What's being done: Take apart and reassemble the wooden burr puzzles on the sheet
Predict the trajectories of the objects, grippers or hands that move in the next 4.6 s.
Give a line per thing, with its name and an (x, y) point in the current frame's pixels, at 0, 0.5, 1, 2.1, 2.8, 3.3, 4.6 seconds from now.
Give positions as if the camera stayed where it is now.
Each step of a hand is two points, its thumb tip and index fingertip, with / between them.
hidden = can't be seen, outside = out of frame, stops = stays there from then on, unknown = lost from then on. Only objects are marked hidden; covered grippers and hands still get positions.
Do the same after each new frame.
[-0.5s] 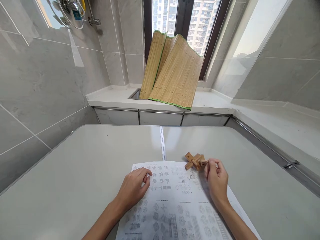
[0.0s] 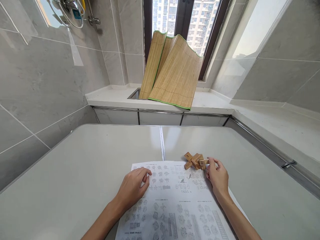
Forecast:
light wooden bar with wide notch: (202, 163) (201, 161) (207, 155) (163, 196) (163, 193) (164, 202) (159, 195)
light wooden notched bar: (202, 163) (201, 161) (207, 155) (165, 194) (165, 192) (166, 200) (160, 192)
light wooden bar with marked end: (202, 163) (202, 162) (207, 155) (161, 194) (161, 191) (162, 199) (158, 192)
left hand: (146, 177)/(150, 178) (146, 177)/(150, 178) (146, 177)/(150, 179) (170, 217)/(166, 183) (170, 210)/(168, 181) (172, 231)/(170, 189) (171, 213)/(161, 186)
right hand: (208, 157)/(207, 161) (207, 158)/(208, 160) (212, 157)/(214, 163) (170, 198)/(166, 195) (170, 194)/(163, 201) (168, 207)/(166, 203) (166, 196)/(166, 197)

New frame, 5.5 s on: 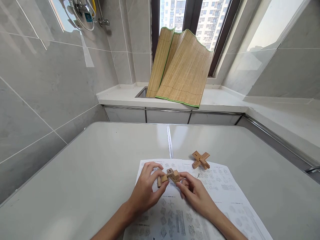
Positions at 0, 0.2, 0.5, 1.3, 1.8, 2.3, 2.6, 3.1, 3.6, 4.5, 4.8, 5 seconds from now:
light wooden bar with wide notch: (159, 181) (160, 179) (159, 165) (154, 179) (155, 186) (149, 173) (143, 168) (140, 167) stops
light wooden notched bar: (166, 178) (164, 178) (160, 179) (160, 178) (161, 180) (152, 169) (146, 164) stops
light wooden bar with marked end: (173, 175) (173, 180) (167, 189) (172, 179) (166, 180) (156, 167) (149, 162) stops
brown flat piece with C-shaped slot: (201, 160) (201, 160) (201, 160) (201, 160) (201, 160) (201, 160) (201, 160) (201, 160) (201, 159) (179, 171) stops
brown flat slotted piece marked 1: (201, 160) (201, 160) (201, 160) (201, 160) (201, 160) (201, 160) (201, 160) (201, 160) (201, 159) (175, 171) (175, 170) (174, 173)
brown flat slotted piece marked 2: (201, 160) (201, 160) (201, 160) (201, 160) (201, 160) (201, 160) (201, 160) (201, 160) (201, 159) (174, 171) (174, 170) (173, 172)
left hand: (165, 182)/(167, 179) (165, 181)/(167, 178) (157, 170)/(155, 171) (159, 186)/(155, 177) (168, 195)/(167, 169) (158, 174)/(153, 156) (152, 166)/(144, 152) (162, 179)/(165, 170) (164, 184)/(166, 187) (176, 176)/(178, 164) (178, 176)/(181, 166) (177, 180)/(179, 164)
right hand: (177, 181)/(174, 178) (177, 187)/(173, 187) (170, 196)/(170, 192) (177, 186)/(184, 191) (176, 187)/(171, 189) (177, 187)/(172, 190) (178, 187)/(173, 189) (180, 176)/(177, 180) (208, 158)/(204, 171) (183, 181)/(189, 195) (180, 182)/(187, 196) (179, 183)/(186, 197)

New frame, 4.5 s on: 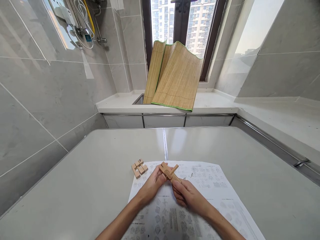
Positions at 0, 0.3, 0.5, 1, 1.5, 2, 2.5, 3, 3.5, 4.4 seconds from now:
brown flat piece with C-shaped slot: (171, 171) (171, 171) (170, 173) (168, 181) (170, 182) (168, 178) (161, 170) (158, 173) (155, 172) (151, 173)
brown flat slotted piece marked 1: (168, 172) (168, 171) (167, 174) (167, 173) (168, 174) (168, 172) (177, 164) (179, 161) (176, 163) (172, 166)
brown flat slotted piece marked 2: (167, 172) (167, 171) (166, 173) (168, 176) (169, 178) (169, 176) (177, 168) (179, 164) (176, 166) (173, 169)
left hand: (166, 175)/(170, 165) (167, 175)/(172, 166) (166, 179)/(170, 165) (173, 191)/(165, 161) (175, 191)/(168, 164) (175, 188)/(168, 165) (167, 181)/(160, 159) (160, 182)/(160, 160) (159, 180)/(159, 166) (160, 180)/(159, 165)
right hand: (173, 180)/(180, 194) (171, 181)/(178, 194) (170, 182)/(177, 195) (172, 181)/(175, 189) (171, 182)/(171, 193) (170, 181)/(167, 186) (177, 172)/(173, 174) (180, 169)/(176, 173) (178, 170)/(174, 175) (174, 173)/(172, 179)

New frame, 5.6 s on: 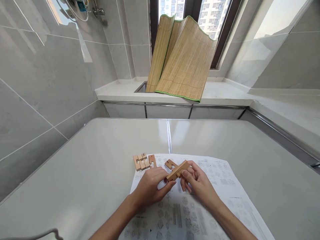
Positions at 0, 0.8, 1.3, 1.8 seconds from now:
brown flat slotted piece marked 1: (174, 167) (175, 174) (177, 174) (160, 154)
brown flat slotted piece marked 2: (178, 171) (186, 176) (189, 178) (183, 178)
left hand: (174, 182)/(170, 186) (169, 175)/(175, 169) (168, 173)/(174, 170) (157, 163)/(159, 161)
right hand: (182, 168)/(180, 170) (188, 166)/(187, 175) (190, 168)/(187, 172) (186, 170)/(180, 166)

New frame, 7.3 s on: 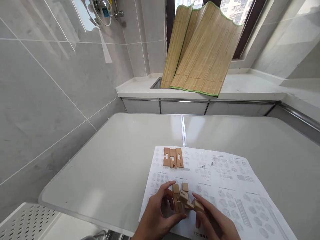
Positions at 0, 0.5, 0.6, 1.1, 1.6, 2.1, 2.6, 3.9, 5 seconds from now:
light wooden bar with wide notch: (177, 199) (185, 212) (185, 213) (187, 220) (174, 197) (172, 196) (178, 203) (181, 213) (243, 157)
light wooden notched bar: (185, 189) (185, 189) (185, 189) (185, 189) (186, 197) (186, 195) (185, 206) (182, 212) (243, 157)
light wooden bar with marked end: (189, 202) (186, 209) (187, 209) (187, 211) (172, 190) (171, 191) (177, 197) (181, 211) (243, 157)
left hand: (185, 217)/(176, 183) (189, 239)/(184, 196) outside/(184, 196) outside/(190, 204) (182, 214)/(171, 183) (182, 213)/(171, 183) (186, 224)/(177, 190) (187, 237)/(183, 199) (181, 223)/(182, 197)

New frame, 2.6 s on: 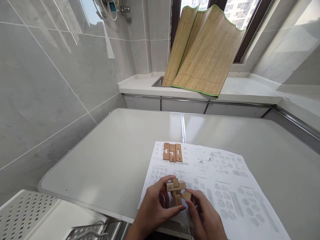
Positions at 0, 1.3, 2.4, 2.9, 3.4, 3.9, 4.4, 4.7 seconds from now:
light wooden bar with wide notch: (177, 192) (180, 200) (238, 153) (242, 157) stops
light wooden notched bar: (183, 194) (180, 199) (239, 153) (242, 157) stops
light wooden bar with marked end: (175, 187) (180, 198) (238, 153) (242, 157) stops
left hand: (184, 210)/(176, 180) (185, 220)/(182, 186) (179, 210)/(181, 186) (179, 210)/(182, 193) (168, 165)/(166, 153) (171, 163)/(169, 141) (174, 159)/(169, 147) (171, 155)/(170, 150)
right hand: (189, 201)/(185, 194) (184, 204)/(188, 215) (244, 159)/(249, 170) (200, 166)/(201, 169) (177, 160)/(176, 145) (178, 158)/(178, 144) (178, 157)/(180, 143) (180, 153)/(184, 142)

